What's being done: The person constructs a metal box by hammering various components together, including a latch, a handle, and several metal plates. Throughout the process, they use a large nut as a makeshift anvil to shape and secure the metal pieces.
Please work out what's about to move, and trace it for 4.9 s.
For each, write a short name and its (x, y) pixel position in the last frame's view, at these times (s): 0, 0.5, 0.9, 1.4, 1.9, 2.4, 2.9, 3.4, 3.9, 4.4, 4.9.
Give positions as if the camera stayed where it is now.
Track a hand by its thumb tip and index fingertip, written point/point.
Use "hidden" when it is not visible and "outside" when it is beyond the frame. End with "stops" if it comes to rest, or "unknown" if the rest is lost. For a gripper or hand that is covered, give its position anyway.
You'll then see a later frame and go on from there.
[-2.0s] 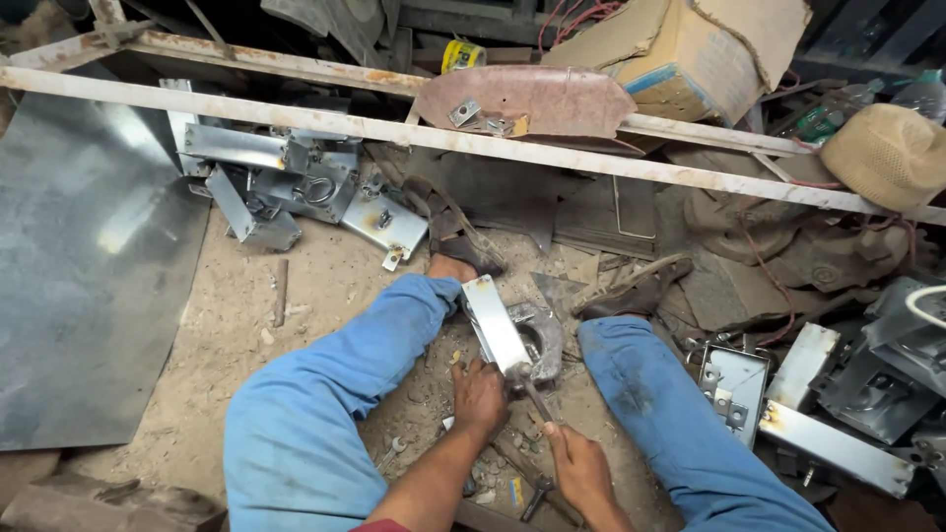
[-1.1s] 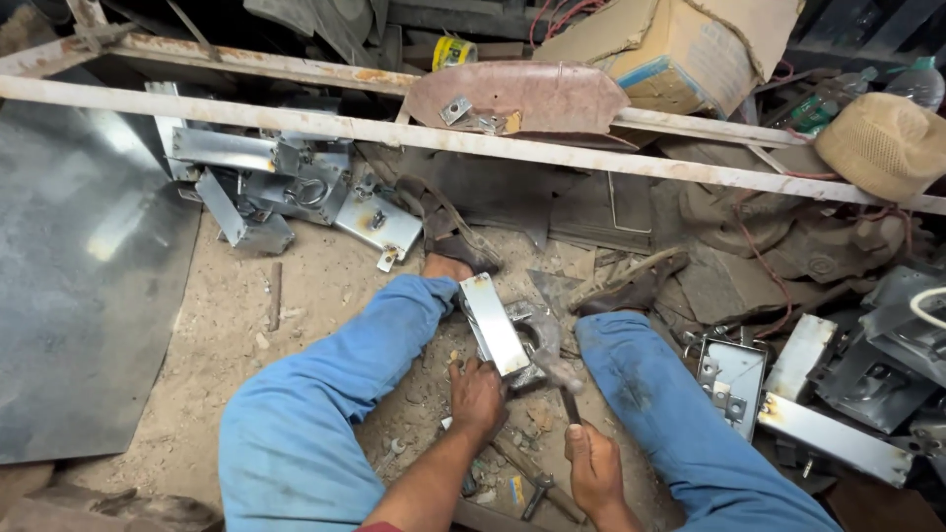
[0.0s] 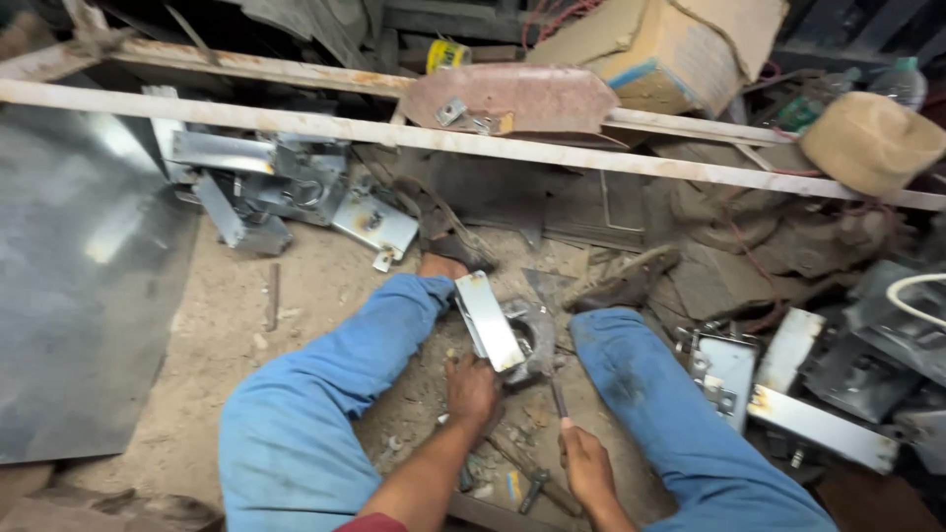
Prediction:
galvanized metal box with ring handle: (489, 322) (494, 306) (543, 324) (549, 350) (556, 348) (549, 388) (560, 391) (574, 402) (586, 416) (607, 392) (607, 402)
small hammer with dark metal handle: (559, 402) (579, 414) (558, 436) (558, 441) (565, 442) hidden hidden hidden hidden (583, 509) (583, 509)
left hand: (503, 389)/(498, 378) (523, 337)/(513, 337) (577, 385)/(573, 392) (582, 406)/(577, 408) (593, 412)/(592, 410) (556, 492)/(542, 477) (586, 485)/(577, 474) (570, 373)/(551, 317) (554, 360)/(564, 336) (646, 507)/(631, 471) outside/(609, 483)
right hand: (569, 426)/(565, 455) (572, 433)/(576, 457) (549, 455)/(565, 460) (553, 463)/(569, 456) (550, 444)/(560, 445) (626, 418)/(570, 405) (670, 429)/(580, 405) (681, 439)/(582, 410) (686, 452)/(584, 412) (692, 436)/(611, 400) (701, 446)/(615, 405)

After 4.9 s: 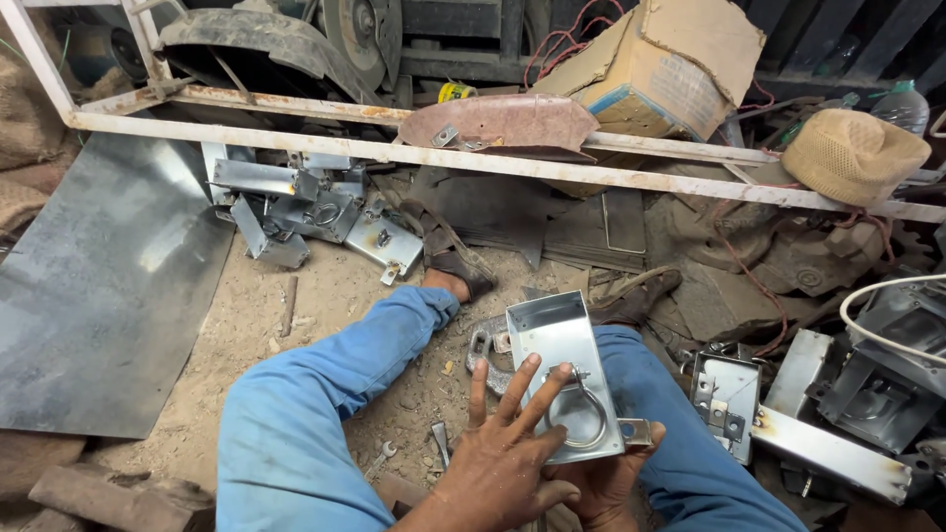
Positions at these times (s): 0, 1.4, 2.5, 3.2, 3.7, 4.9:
galvanized metal box with ring handle: (565, 378) (573, 414) (564, 380) (661, 453) hidden hidden
left hand: (574, 502)/(554, 445) (536, 350)/(524, 320) (539, 420)/(515, 430) (461, 403)/(452, 414) (437, 402)/(434, 376) (450, 437)/(451, 421)
right hand: (665, 431)/(582, 390) (638, 460)/(578, 407) (650, 423)/(572, 390) (681, 485)/(616, 432) (719, 515)/(686, 455) (733, 479)/(708, 428)

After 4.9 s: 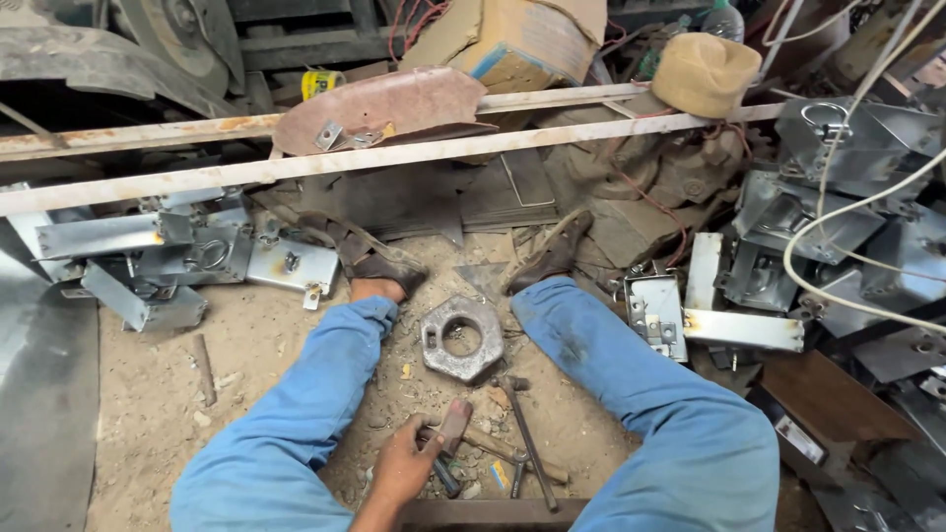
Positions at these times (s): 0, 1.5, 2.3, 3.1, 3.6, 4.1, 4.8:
small hammer with dark metal handle: (526, 437) (527, 428) (521, 411) (534, 410) (538, 412) (552, 375) (545, 372)
galvanized metal box with latch tab: (291, 265) (291, 265) (275, 242) (276, 312) (379, 321) (492, 386) (449, 362)
left hand: (440, 439)/(434, 423) (304, 301)/(297, 302) (304, 277)/(313, 297) (244, 291)/(252, 301) (349, 291)/(362, 293) (456, 347)/(459, 359) (388, 351)/(402, 365)
right hand: (705, 385)/(665, 347) (530, 481)/(537, 445) (515, 453)/(545, 412) (525, 437)/(547, 399) (532, 424)/(553, 397) (553, 413)/(558, 387) (549, 411)/(552, 421)

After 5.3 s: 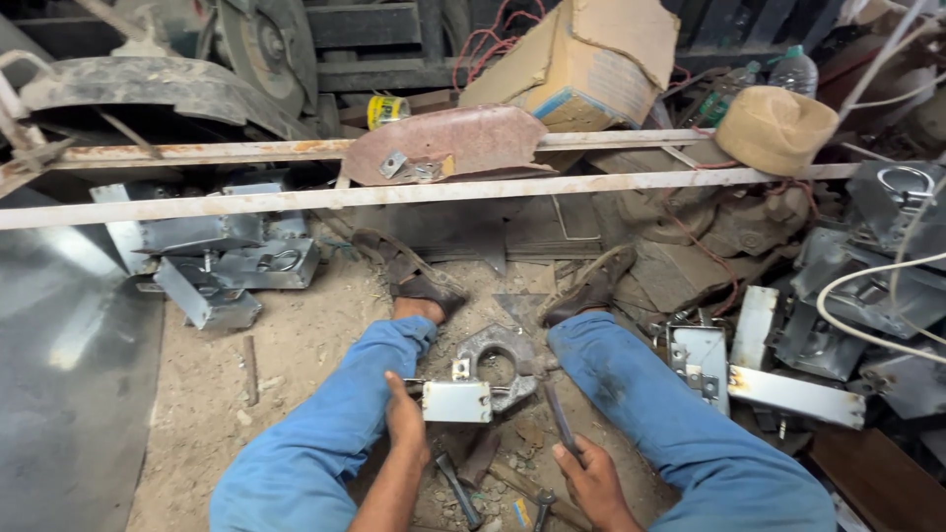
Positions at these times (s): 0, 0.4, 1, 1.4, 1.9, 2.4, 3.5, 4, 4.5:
small hammer with dark metal handle: (560, 420) (555, 424) (575, 409) (580, 407) (570, 422) (575, 413) (592, 391) (577, 428) (582, 416)
galvanized metal box with latch tab: (455, 400) (478, 401) (489, 389) (503, 385) stops
left hand: (389, 374)/(411, 385) (470, 377)/(467, 368) (475, 360)/(475, 367) (487, 354)/(485, 364) (493, 355)/(410, 343) (507, 339)/(492, 350) stops
right hand: (557, 451)/(560, 461) (552, 452)/(557, 465) (570, 439)/(569, 452) (576, 437)/(574, 451) (569, 447)/(572, 463) (578, 450)/(575, 426) (605, 445)/(606, 401) (592, 475)/(593, 433) (588, 454)/(591, 413)

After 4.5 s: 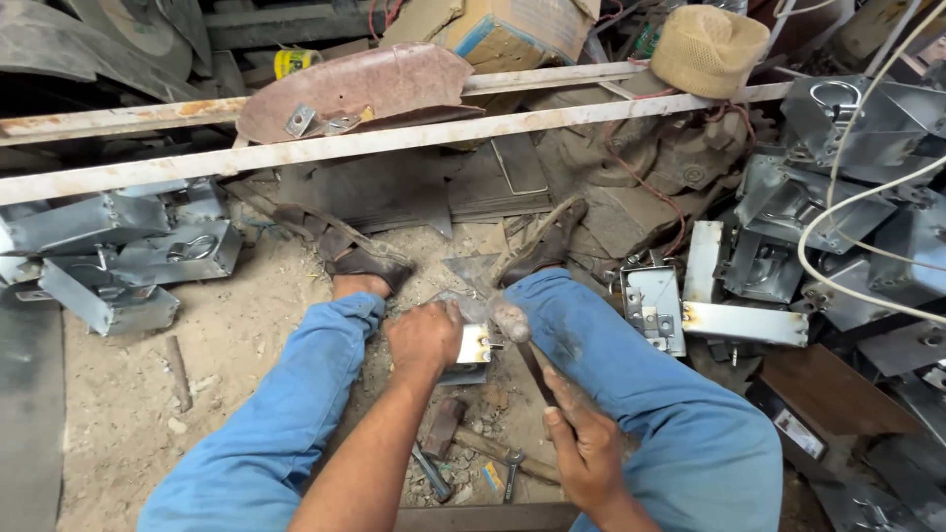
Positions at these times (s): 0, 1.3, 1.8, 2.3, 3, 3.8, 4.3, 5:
small hammer with dark metal handle: (537, 372) (532, 388) (521, 391) (531, 383) (562, 364) (551, 365) (530, 356) (523, 361)
galvanized metal box with latch tab: (464, 347) (468, 355) (451, 357) (453, 343) (446, 345) (422, 355) (425, 341) (425, 341)
left hand: (453, 303)/(439, 320) (458, 311)/(446, 323) (453, 385)/(379, 339) (443, 366)/(430, 328) (456, 326)/(455, 310) (440, 342)/(443, 322) (446, 353)/(445, 313) (443, 333)/(445, 311)
right hand: (546, 411)/(546, 368) (537, 421)/(532, 407) (522, 422)/(524, 399) (532, 415)/(530, 394) (556, 400)/(561, 375) (564, 389)/(548, 412) (541, 383)/(537, 412) (533, 390)/(530, 404)

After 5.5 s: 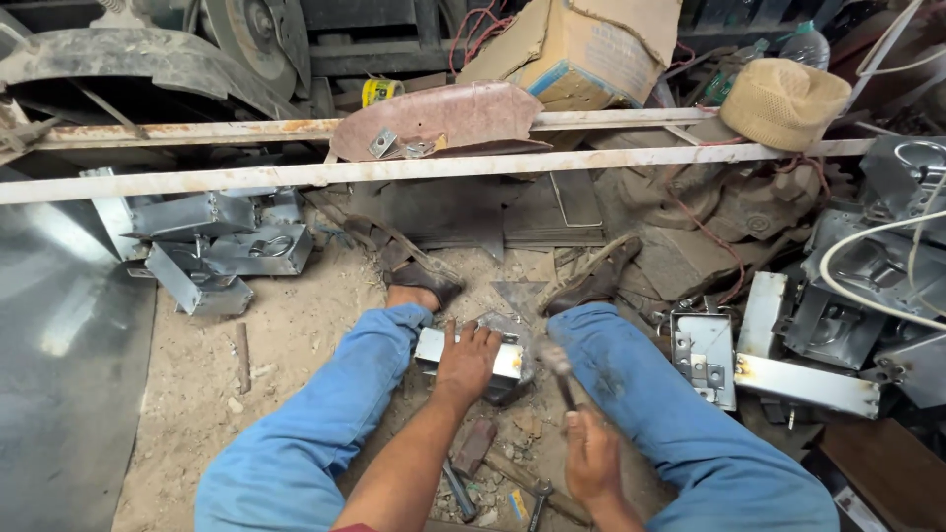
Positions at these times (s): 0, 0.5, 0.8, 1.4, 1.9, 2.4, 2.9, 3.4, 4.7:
small hammer with dark metal handle: (566, 393) (544, 395) (551, 396) (572, 379) (580, 383) (555, 388) (568, 374) (588, 400) (567, 412)
right hand: (569, 416)/(567, 424) (552, 419)/(559, 429) (559, 415)/(567, 422) (570, 403)/(576, 409) (570, 408)/(575, 421) (557, 408)/(564, 418) (568, 399)/(573, 394) (571, 416)/(577, 416) (558, 425)/(563, 414)

